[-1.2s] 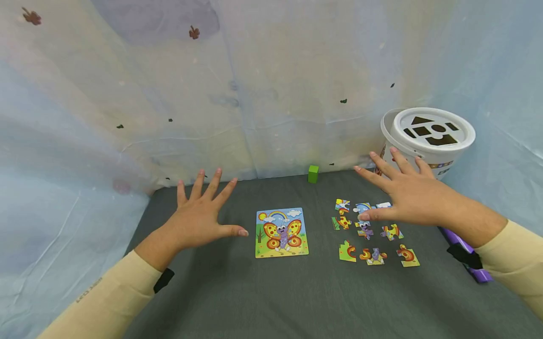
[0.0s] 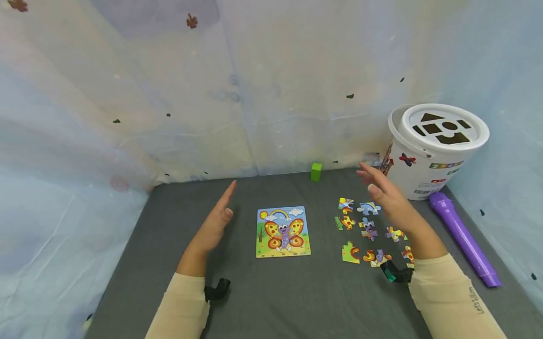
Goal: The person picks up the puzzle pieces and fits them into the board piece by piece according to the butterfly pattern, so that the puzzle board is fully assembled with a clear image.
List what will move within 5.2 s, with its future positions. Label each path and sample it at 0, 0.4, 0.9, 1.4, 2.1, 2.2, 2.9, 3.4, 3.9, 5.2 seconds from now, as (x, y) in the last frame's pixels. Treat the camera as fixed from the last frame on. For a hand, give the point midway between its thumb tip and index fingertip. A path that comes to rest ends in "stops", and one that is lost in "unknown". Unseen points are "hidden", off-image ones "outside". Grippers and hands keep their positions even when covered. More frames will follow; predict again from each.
puzzle corner piece with sun: (345, 204) (345, 204) (346, 203) (347, 203) (316, 219) (308, 224) (278, 220) (267, 218) stops
left hand: (227, 194) (243, 203) (265, 230) (264, 235) unknown
right hand: (361, 174) (359, 181) (343, 203) (344, 202) (314, 213) (306, 217) (281, 237) (266, 236) (267, 225) (375, 187)

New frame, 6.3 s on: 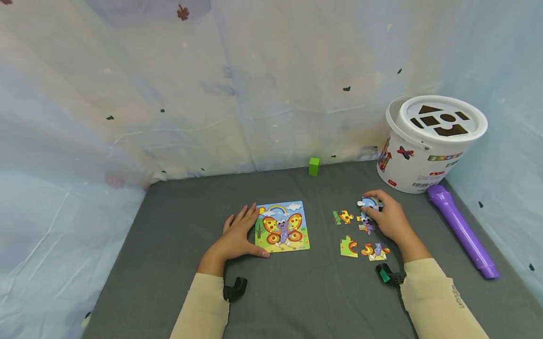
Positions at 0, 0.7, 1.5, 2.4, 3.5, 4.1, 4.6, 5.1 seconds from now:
blue puzzle piece with rainbow: (368, 203) (332, 208) (285, 212) (279, 209) stops
right hand: (360, 201) (331, 205) (288, 211) (271, 224) (271, 220) (301, 197) (350, 190) (393, 180)

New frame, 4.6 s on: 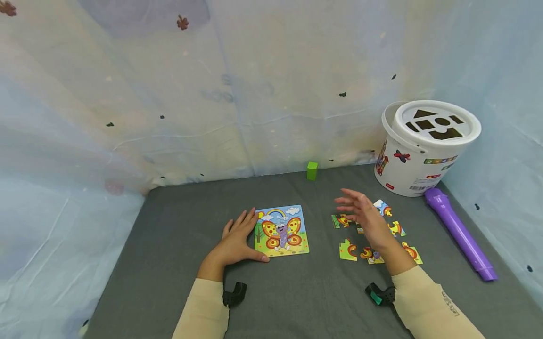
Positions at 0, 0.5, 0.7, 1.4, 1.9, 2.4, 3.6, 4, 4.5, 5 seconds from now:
puzzle corner piece with cloud: (383, 207) (383, 207) (383, 207) (382, 211) (377, 204) (348, 215) (294, 213) (294, 211) (294, 211) hidden
right hand: (348, 193) (391, 182) (391, 185) (379, 209) (375, 200) (347, 209) (292, 211) (286, 224) (283, 229) unknown

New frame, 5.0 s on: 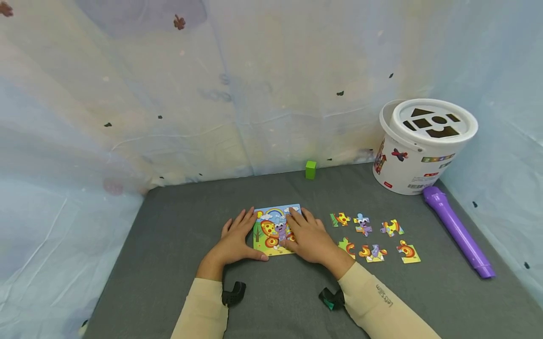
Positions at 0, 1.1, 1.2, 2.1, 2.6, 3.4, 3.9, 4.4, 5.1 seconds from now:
puzzle piece with tree and yellow wing: (340, 219) (340, 219) (340, 219) (340, 219) (342, 220) (322, 217) (292, 239) (273, 237) (265, 229)

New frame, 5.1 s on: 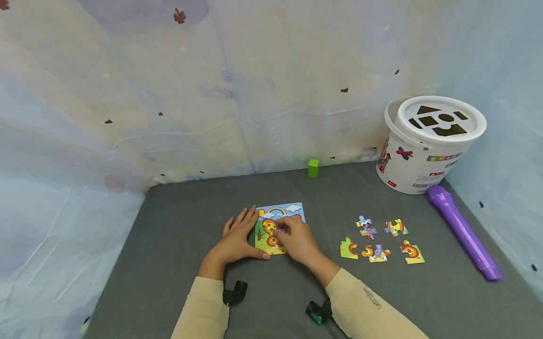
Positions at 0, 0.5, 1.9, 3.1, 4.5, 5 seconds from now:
green puzzle corner piece: (349, 249) (349, 249) (349, 249) (349, 249) (345, 243) (311, 252)
right hand: (270, 228) (265, 243) (290, 223) (356, 214) (344, 245) (314, 254)

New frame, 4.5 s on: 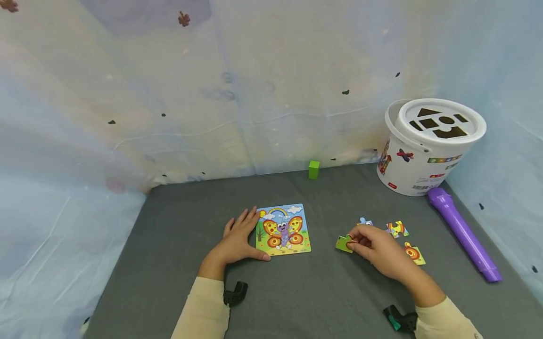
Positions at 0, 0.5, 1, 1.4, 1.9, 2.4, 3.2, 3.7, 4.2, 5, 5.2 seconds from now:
green puzzle corner piece: (345, 244) (312, 252) (295, 247) (276, 239) (269, 244) stops
right hand: (345, 246) (315, 255) (294, 246) (277, 236) (269, 238) (268, 244) (275, 238) (324, 211) (366, 192) (359, 222) (359, 223)

